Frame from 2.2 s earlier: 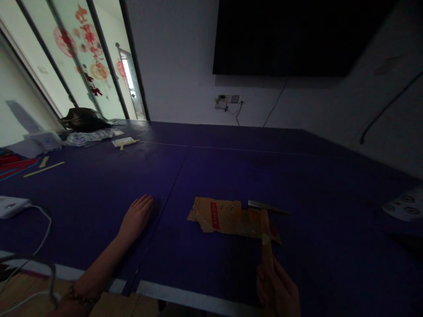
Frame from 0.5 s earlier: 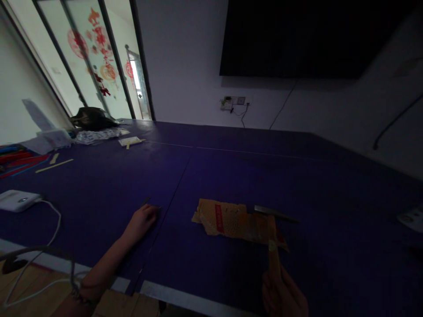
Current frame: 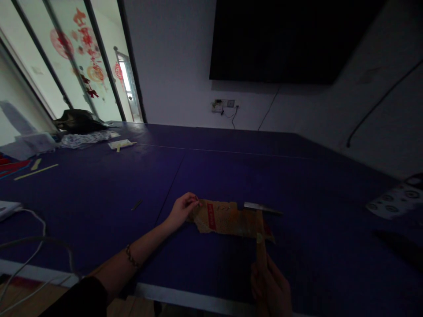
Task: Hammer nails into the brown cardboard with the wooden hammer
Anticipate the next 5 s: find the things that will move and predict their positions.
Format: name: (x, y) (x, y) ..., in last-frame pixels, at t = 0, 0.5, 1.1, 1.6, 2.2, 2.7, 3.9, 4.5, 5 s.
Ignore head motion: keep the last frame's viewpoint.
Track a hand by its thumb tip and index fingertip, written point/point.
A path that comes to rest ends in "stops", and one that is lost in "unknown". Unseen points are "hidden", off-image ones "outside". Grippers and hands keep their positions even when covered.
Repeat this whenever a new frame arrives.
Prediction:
wooden-handled hammer: (260, 240) (251, 238) (250, 239) (250, 238) (250, 238) (250, 238) (240, 228) (229, 230) (228, 230)
small dark nail: (198, 202) (213, 204) (218, 208) stops
left hand: (198, 202)/(198, 202) (213, 207)/(214, 206) (216, 210)/(216, 211) (217, 210)/(218, 210) (216, 210)/(216, 213) stops
right hand: (258, 261)/(257, 253) (249, 259)/(249, 248) (249, 261)/(248, 250) (248, 260)/(248, 251) (250, 259)/(250, 251) (249, 260)/(249, 251) (238, 263)/(241, 247) (234, 266)/(233, 248) (233, 267)/(233, 248)

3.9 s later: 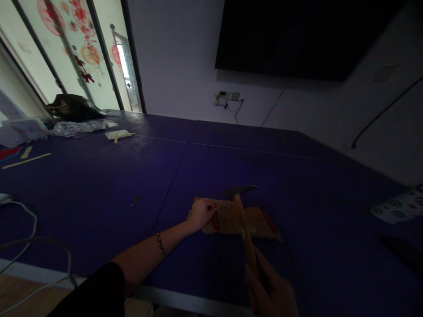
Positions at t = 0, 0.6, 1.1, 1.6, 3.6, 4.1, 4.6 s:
wooden-handled hammer: (245, 229) (233, 231) (233, 232) (232, 231) hidden hidden (249, 226)
right hand: (243, 267)/(245, 248) (238, 269)/(237, 250) (239, 272)/(237, 250) (240, 275)/(237, 252) unknown

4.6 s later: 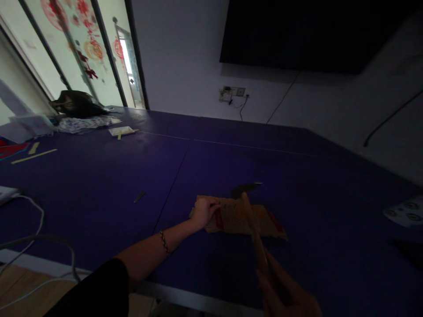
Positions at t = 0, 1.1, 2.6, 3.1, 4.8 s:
wooden-handled hammer: (253, 225) (236, 226) (276, 235) (273, 236) (270, 228)
left hand: (220, 205)/(220, 210) (220, 206)/(221, 209) (223, 215)/(220, 193) (221, 215)/(218, 191) unknown
right hand: (260, 272)/(260, 252) (240, 262)/(240, 245) (283, 264)/(279, 268) (280, 262)/(278, 268) unknown

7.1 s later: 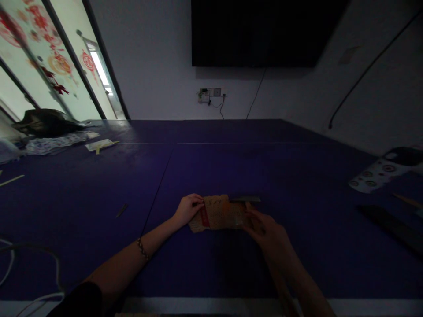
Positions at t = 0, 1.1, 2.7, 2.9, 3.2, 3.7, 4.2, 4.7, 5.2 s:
small dark nail: hidden hidden hidden hidden hidden hidden hidden (128, 208) (155, 206)
left hand: (202, 205)/(205, 207) (203, 203)/(205, 206) (118, 221)/(122, 219) (119, 218)/(124, 217) (119, 220)/(124, 221) unknown
right hand: (246, 226)/(244, 213) (265, 262)/(267, 254) (263, 267)/(260, 259) (263, 257)/(262, 256) (261, 259)/(260, 254) (261, 258)/(263, 252) (262, 261)/(260, 253) (264, 262)/(263, 253) (265, 257)/(263, 253)

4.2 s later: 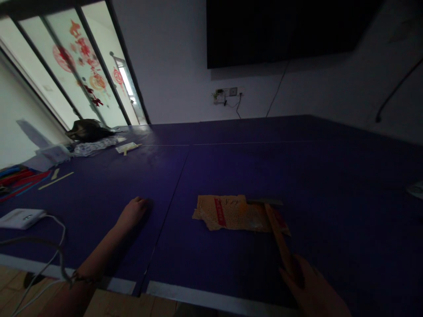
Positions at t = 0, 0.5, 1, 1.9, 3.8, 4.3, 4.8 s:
small dark nail: hidden (150, 204) (173, 203) (218, 203) stops

